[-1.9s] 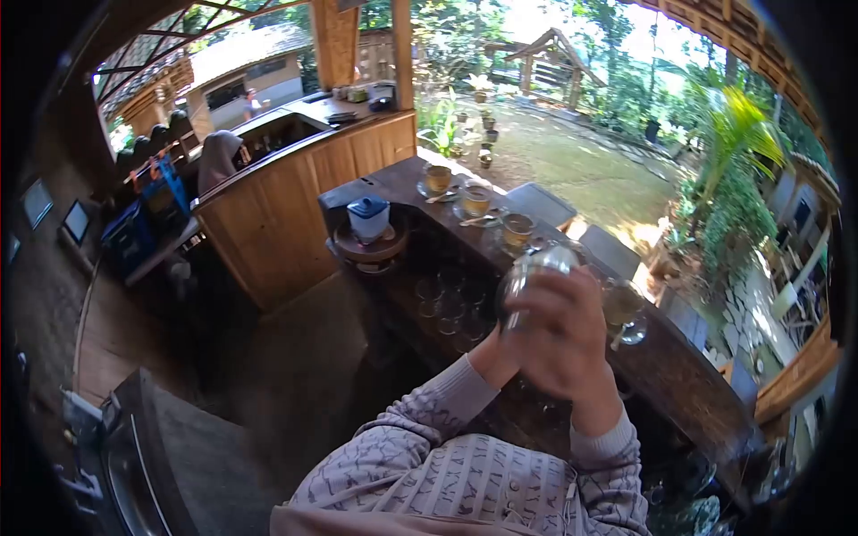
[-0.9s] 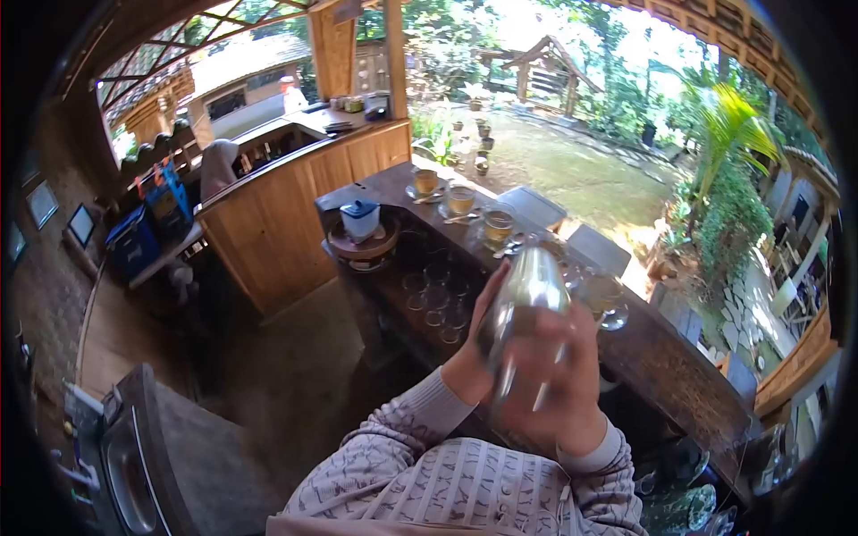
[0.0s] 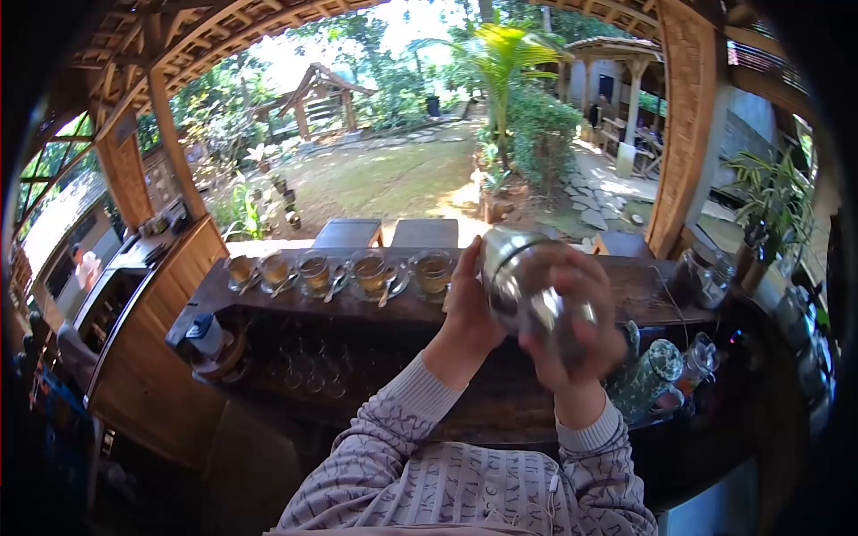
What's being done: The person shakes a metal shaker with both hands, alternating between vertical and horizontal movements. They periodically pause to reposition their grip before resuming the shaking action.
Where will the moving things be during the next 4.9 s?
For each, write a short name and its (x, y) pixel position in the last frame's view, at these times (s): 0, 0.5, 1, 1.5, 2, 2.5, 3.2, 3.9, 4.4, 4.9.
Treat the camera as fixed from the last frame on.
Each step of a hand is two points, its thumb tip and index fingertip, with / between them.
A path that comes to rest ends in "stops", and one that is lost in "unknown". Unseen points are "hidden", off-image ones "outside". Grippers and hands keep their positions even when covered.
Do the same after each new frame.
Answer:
stainless steel cocktail shaker: (536, 284) (666, 293) (745, 377) (770, 375) (792, 352) (779, 333) (727, 333) (762, 306) (759, 286) (741, 250)
left hand: (469, 233)/(518, 228) (603, 197)/(654, 211) (726, 189)/(773, 227) (750, 185)/(798, 214) (755, 169)/(806, 204) (754, 166)/(799, 205) (707, 203)/(746, 233) (735, 171)/(771, 204) (732, 182)/(766, 211) (700, 175)/(737, 194)
right hand: (511, 338)/(556, 300) (646, 346)/(707, 340) (724, 367)/(774, 382) (700, 431)/(771, 446) (758, 383)/(806, 402) (729, 378)/(790, 399) (680, 347)/(735, 322) (733, 303)/(787, 273) (745, 304)/(777, 302) (726, 271)/(769, 250)

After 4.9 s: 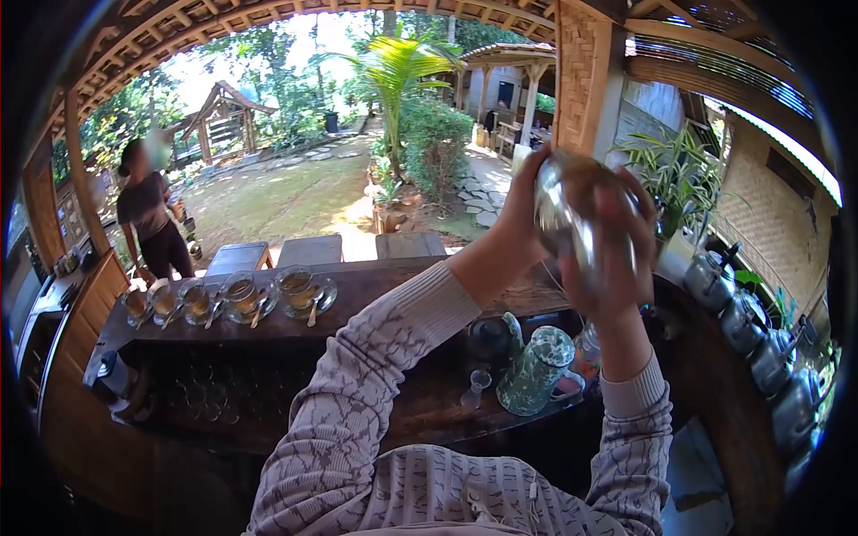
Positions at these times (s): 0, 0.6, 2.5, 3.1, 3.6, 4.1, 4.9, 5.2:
stainless steel cocktail shaker: (587, 214) (406, 215) (157, 330) (184, 348) (371, 298) (563, 291) (659, 294) (655, 232)
left hand: (535, 147)/(585, 158) (379, 201)/(413, 188) (147, 323)/(168, 293) (146, 293)/(189, 256) (297, 184)/(374, 182) (493, 128)/(554, 122) (590, 114)/(654, 131) (599, 175)/(646, 189)
right hand: (562, 239)/(609, 202) (392, 241)/(417, 186) (150, 364)/(137, 338) (196, 422)/(172, 399) (379, 321)/(403, 233) (484, 304)/(588, 282) (630, 296)/(690, 243) (599, 278)/(714, 222)

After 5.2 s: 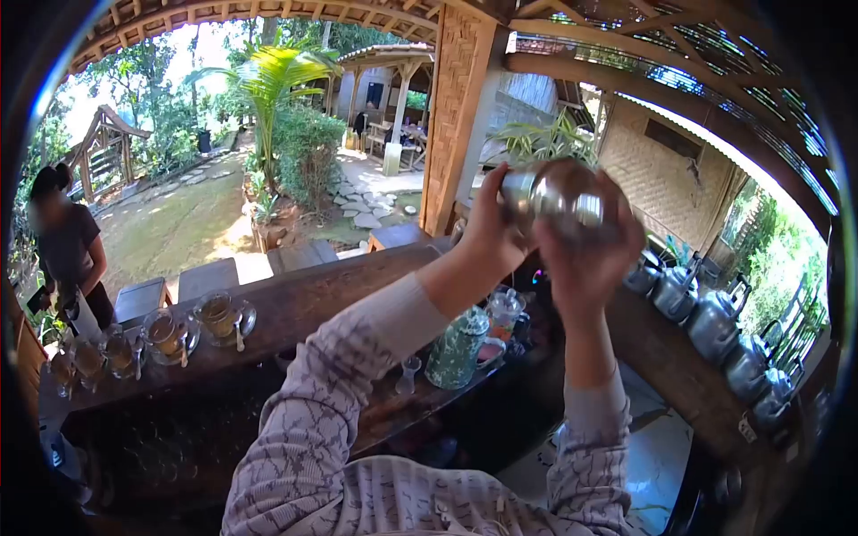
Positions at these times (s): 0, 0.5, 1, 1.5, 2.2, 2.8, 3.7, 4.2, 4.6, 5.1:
stainless steel cocktail shaker: (556, 204) (568, 245) (548, 247) (537, 241) (298, 278) (160, 377) (125, 446) (147, 415) (204, 373) (329, 298)
left hand: (504, 167)/(542, 174) (515, 139)/(566, 153) (502, 138)/(544, 135) (461, 133)/(524, 143) (252, 247)/(299, 222) (138, 392)/(154, 356) (122, 457)/(111, 434) (120, 390)/(156, 348) (184, 357)/(214, 326) (271, 283)/(307, 265)
right hand: (525, 239)/(603, 191) (520, 240)/(581, 216) (502, 257)/(548, 226) (499, 243)/(553, 198) (282, 318)/(293, 275) (156, 414)/(141, 389) (141, 486)/(114, 470) (176, 478)/(156, 476) (228, 420)/(211, 402) (333, 366)/(343, 332)

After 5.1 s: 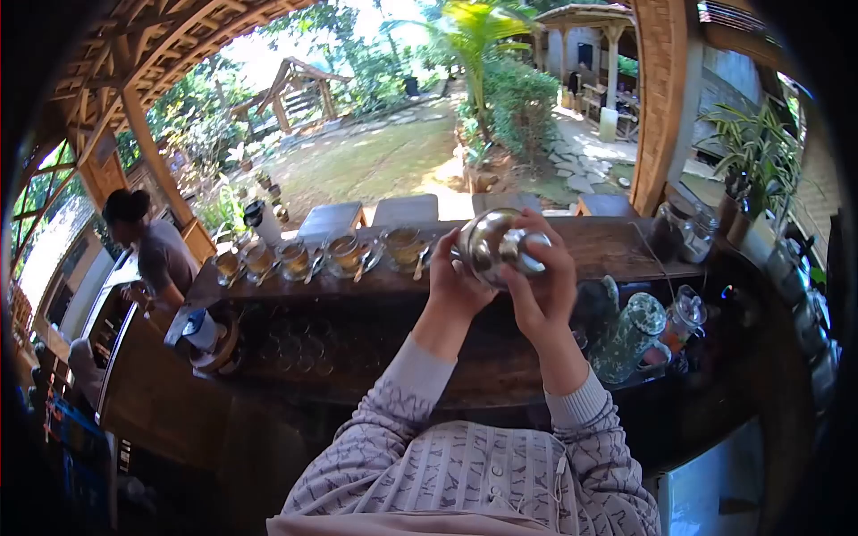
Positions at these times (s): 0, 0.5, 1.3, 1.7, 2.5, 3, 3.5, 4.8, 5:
stainless steel cocktail shaker: (501, 249) (643, 246) (775, 234) (780, 273) (781, 332) (778, 318) (769, 319) (514, 337) (463, 217)
left hand: (451, 223)/(491, 212) (575, 199)/(618, 205) (734, 167)/(764, 193) (736, 157)/(776, 182) (729, 97)/(789, 119) (717, 120)/(776, 134) (725, 139)/(768, 143) (457, 188)/(559, 164) (439, 220)/(485, 196)
right hand: (481, 318)/(496, 287) (636, 284)/(682, 260) unknown

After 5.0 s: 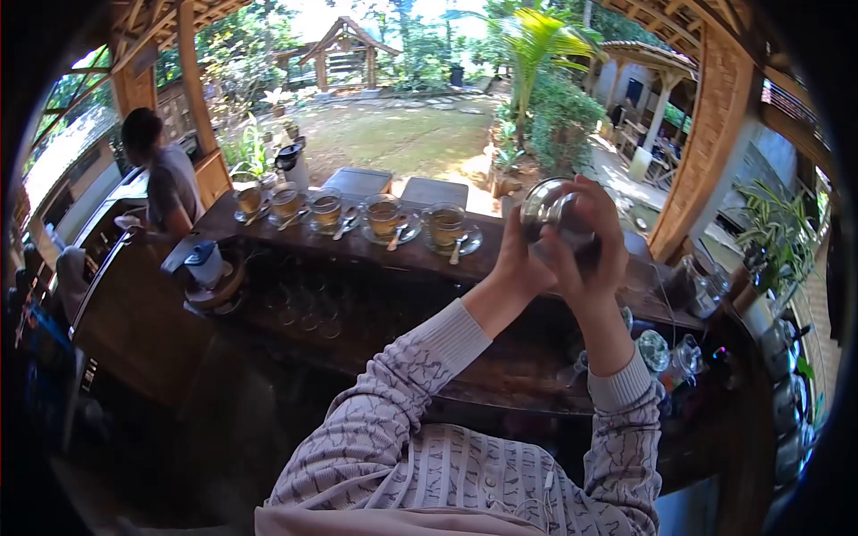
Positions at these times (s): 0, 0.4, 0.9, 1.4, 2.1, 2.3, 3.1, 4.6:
stainless steel cocktail shaker: (559, 218) (413, 239) (352, 248) (375, 238) (359, 320) (373, 265) (357, 314) (623, 265)
left hand: (521, 214)/(565, 205) (377, 200)/(450, 185) (342, 231)/(396, 213) (341, 251)/(350, 234) (288, 256)/(366, 210) (339, 261)/(373, 238) (304, 261)/(370, 227) (592, 210)/(627, 229)
right hand: (535, 265)/(564, 225) (398, 256)/(394, 230) (339, 292)/(330, 271) (360, 262)/(356, 238) (405, 429)/(402, 450) (374, 295)/(371, 267) (389, 401)/(371, 398) (606, 301)/(658, 286)

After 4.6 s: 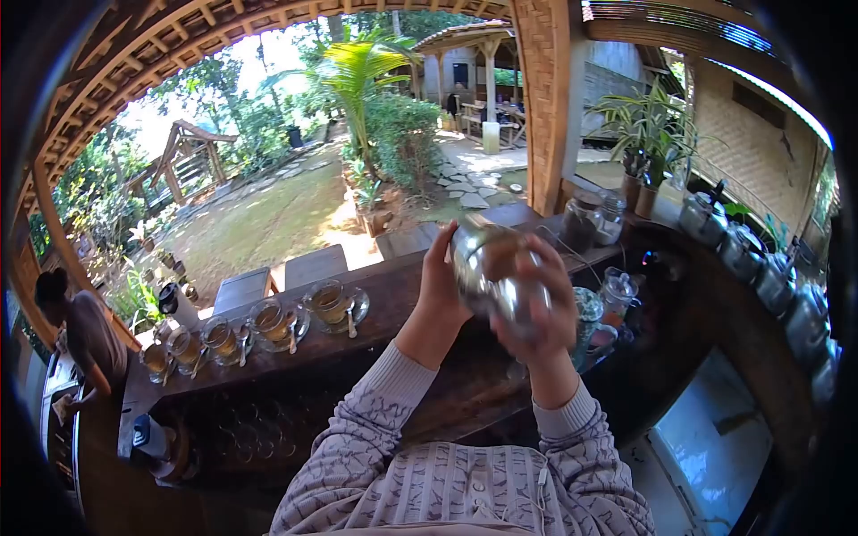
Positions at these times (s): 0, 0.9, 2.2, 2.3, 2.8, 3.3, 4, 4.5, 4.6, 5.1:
stainless steel cocktail shaker: (499, 272) (677, 217) (673, 315) (678, 267) (674, 249) (662, 224) (549, 303) (382, 363) (367, 385) (316, 415)
left hand: (446, 229)/(491, 226) (608, 149)/(645, 156) (568, 167)/(662, 171) (601, 159)/(658, 173) (618, 165)/(669, 184) (603, 190)/(642, 189) (499, 218)/(556, 208) (333, 301)/(386, 270) (300, 316)/(362, 277) (250, 357)/(295, 318)
right hand: (495, 324)/(538, 288) (680, 255)/(737, 236) (660, 338)/(741, 266) (643, 286)/(739, 254) (647, 298)/(688, 287) (638, 250)/(706, 225) (548, 365)/(582, 384) (408, 450)/(416, 472) (391, 452)/(396, 471) (355, 472)/(326, 458)

